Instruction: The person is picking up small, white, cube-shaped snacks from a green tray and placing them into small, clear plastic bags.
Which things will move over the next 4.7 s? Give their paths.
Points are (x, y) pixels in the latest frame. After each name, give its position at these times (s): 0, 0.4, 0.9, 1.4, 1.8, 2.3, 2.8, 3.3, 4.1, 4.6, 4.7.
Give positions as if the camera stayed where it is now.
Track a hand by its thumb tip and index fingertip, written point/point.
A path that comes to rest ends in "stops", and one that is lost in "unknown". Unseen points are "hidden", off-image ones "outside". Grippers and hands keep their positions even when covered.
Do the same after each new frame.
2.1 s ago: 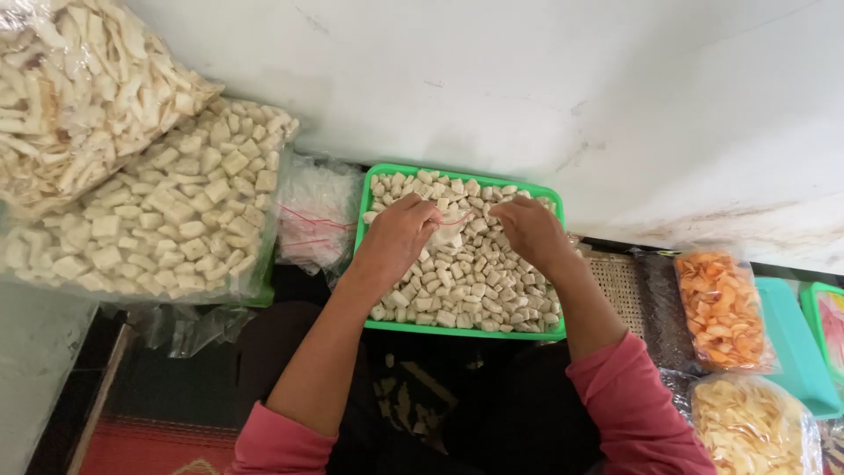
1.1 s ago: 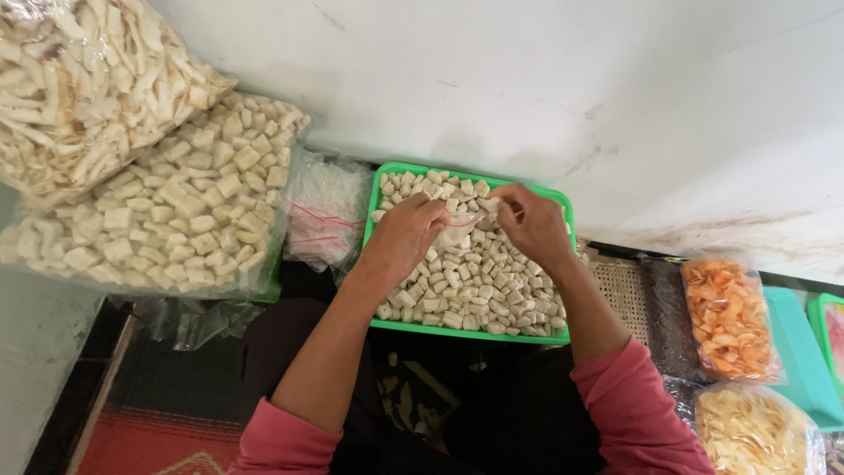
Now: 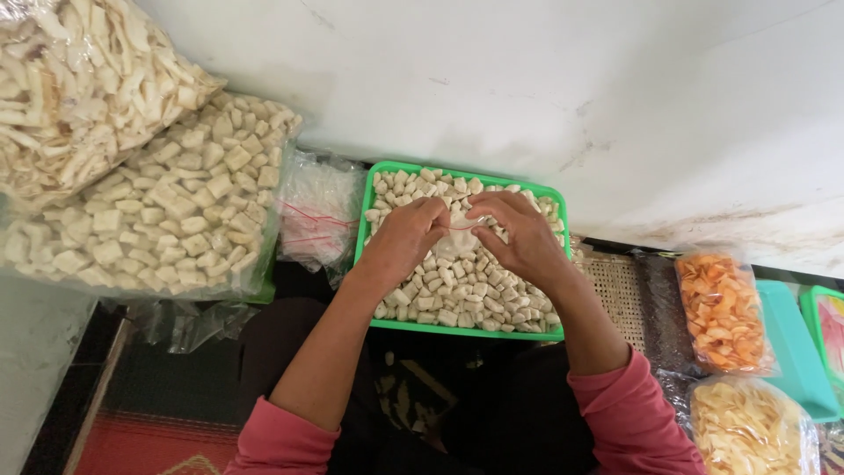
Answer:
small clear zip bag with red strip: (458, 237) (455, 240) (453, 242) (445, 231) (441, 226) (453, 235) (456, 242) (457, 242) (456, 247) (451, 249) (449, 249)
left hand: (442, 233)/(440, 229) (445, 234)/(437, 232) (448, 242)/(442, 237) (438, 220)/(431, 224) (429, 216)/(426, 218) (440, 225)/(437, 227) (445, 234)/(443, 236) stops
right hand: (473, 228)/(466, 215) (471, 235)/(462, 223) (473, 246)/(455, 243) (465, 257)/(453, 242) (458, 257)/(457, 245) (473, 226)/(467, 212) (467, 235)/(470, 227) (476, 235)/(465, 223) (471, 239)/(462, 233) (461, 247)/(463, 242) (463, 244)/(458, 243)

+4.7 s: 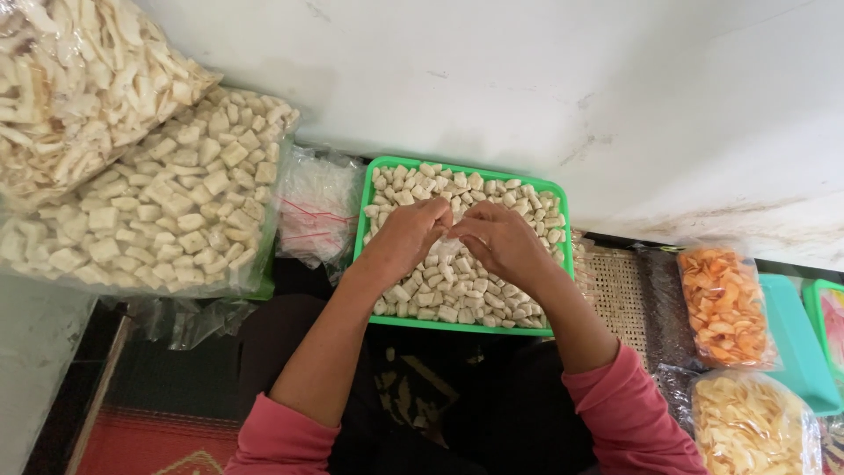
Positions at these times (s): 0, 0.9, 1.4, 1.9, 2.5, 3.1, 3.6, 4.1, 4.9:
small clear zip bag with red strip: (448, 245) (449, 231) (452, 226) (452, 237) (448, 244) (448, 236) (453, 238) (454, 243) (450, 245)
left hand: (446, 230)/(442, 228) (437, 219)/(434, 220) (438, 219)/(434, 224) (443, 223)/(440, 226) (447, 230)/(443, 228) (448, 244)/(462, 199) (446, 244)/(463, 196) (450, 249)/(466, 208) (438, 229)/(436, 226)
right hand: (462, 240)/(457, 240) (475, 257)/(470, 251) (493, 206)/(487, 197) (467, 220)/(462, 224) (461, 243)/(458, 229) (457, 242)/(457, 229) (467, 239)/(458, 217) (474, 230)/(471, 228) (464, 230)/(464, 227)

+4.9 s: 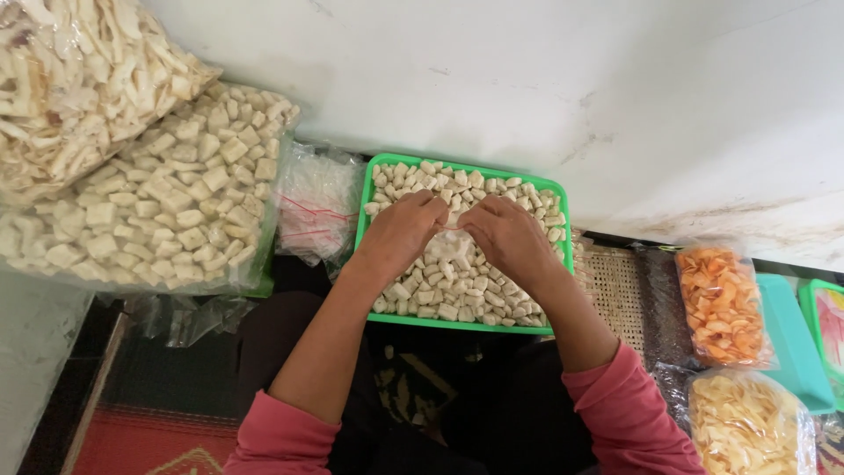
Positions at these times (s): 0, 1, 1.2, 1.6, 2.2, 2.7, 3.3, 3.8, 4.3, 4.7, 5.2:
white cube-shaped snack: hidden (481, 203) (464, 207) hidden hidden hidden hidden hidden hidden hidden hidden
right hand: (465, 227)/(464, 224) (483, 208)/(477, 195) (469, 213)/(463, 197) (453, 215)/(453, 212) (464, 218)/(453, 210) (456, 238)/(446, 227) (495, 229)/(495, 222) (489, 212)/(492, 208) (463, 220)/(460, 215) (458, 222)/(463, 223) (465, 229)/(461, 223)

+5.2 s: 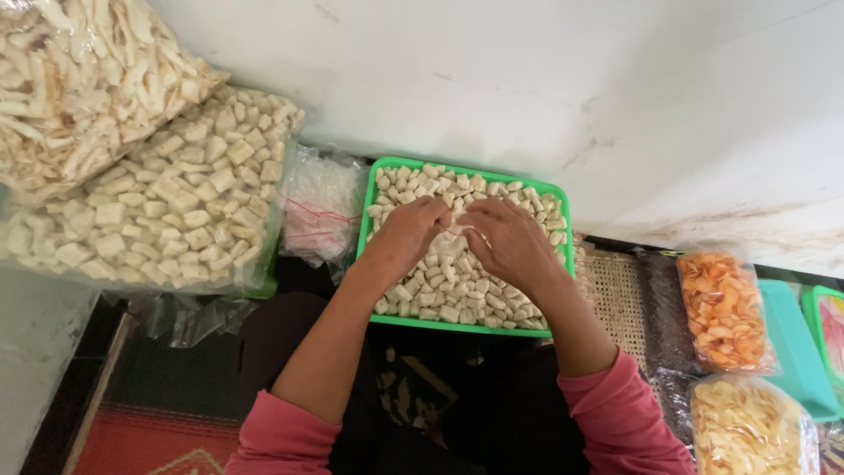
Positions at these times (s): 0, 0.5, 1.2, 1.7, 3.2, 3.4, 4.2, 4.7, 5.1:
small clear zip bag with red strip: (451, 241) (448, 244) (455, 252) (454, 235) (449, 249) (450, 248) (459, 250) (495, 269) (601, 263)
left hand: (441, 226)/(441, 228) (442, 225)/(443, 227) (449, 231)/(445, 226) (442, 230)/(440, 225) (443, 236)/(442, 233) (442, 238)/(440, 233) (452, 246)/(458, 220) (491, 261)/(488, 258) (517, 258)/(521, 244)
right hand: (467, 232)/(463, 226) (460, 239)/(457, 232) (466, 234)/(464, 228) (508, 236)/(499, 234) (464, 224)/(465, 230) (477, 224)/(464, 228) (477, 243)/(474, 242) (504, 264)/(502, 257) (632, 259)/(633, 256)

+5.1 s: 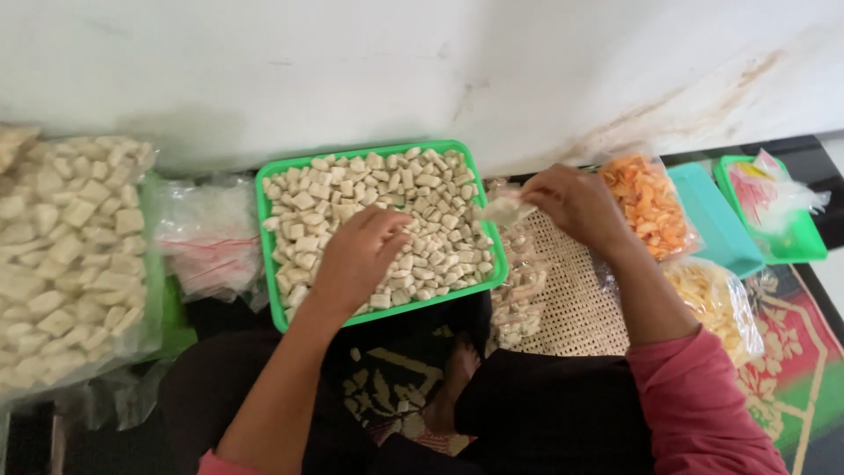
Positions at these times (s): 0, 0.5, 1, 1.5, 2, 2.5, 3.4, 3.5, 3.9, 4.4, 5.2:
small clear zip bag with red strip: (502, 210) (558, 270) (536, 295) (517, 302) (514, 273) hidden hidden hidden hidden hidden hidden
small clear zip bag with red strip: hidden hidden hidden hidden hidden hidden hidden hidden (295, 235) (357, 281) (375, 223)
left hand: (410, 238)/(410, 222) (353, 248)/(355, 231) (330, 263)/(329, 243) (290, 280)/(285, 255) (219, 259)/(232, 229) (196, 233)/(213, 221) (216, 226)/(197, 188) (210, 225)/(190, 183) (283, 230)/(282, 173) (355, 274)/(340, 169) (371, 235)/(367, 225)
right hand: (528, 197)/(528, 193) (565, 257)/(560, 253) (547, 283)/(548, 293) (526, 290)/(524, 286) (520, 258)/(524, 259) (469, 267)/(478, 266) (376, 329)/(377, 316) (390, 335)/(390, 322) (376, 259)/(355, 230) (374, 267)/(367, 252) (380, 256)/(374, 245)

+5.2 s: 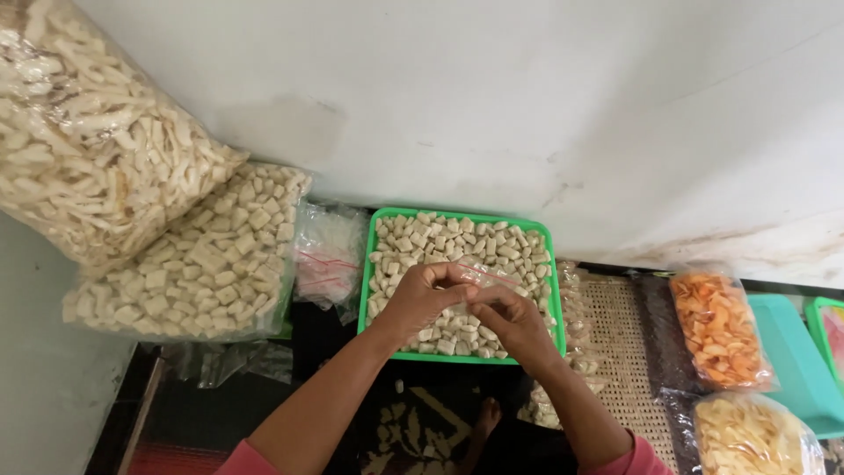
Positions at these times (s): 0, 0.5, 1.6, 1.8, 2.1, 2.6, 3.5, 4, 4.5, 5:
small clear zip bag with red strip: (480, 284) (475, 300) (452, 328) (455, 331) (458, 294) (454, 290) (446, 289) (448, 287) (447, 295) (445, 294)
left hand: (478, 295)/(474, 285) (480, 291)/(480, 289) (454, 323)/(457, 305) (446, 316)/(440, 318) (442, 291)/(435, 295) (435, 286)/(434, 287) (427, 283)/(426, 287) (432, 285)/(429, 293) (442, 288)/(435, 295) (442, 281)/(436, 288)
right hand: (474, 311)/(472, 301) (496, 288)/(490, 280) (462, 325)/(470, 324) (471, 321)/(474, 320) (510, 267)/(503, 246) (508, 274)/(499, 251) (490, 269)/(489, 264) (457, 277)/(457, 268) (452, 289)/(454, 283) (455, 299)/(449, 285)

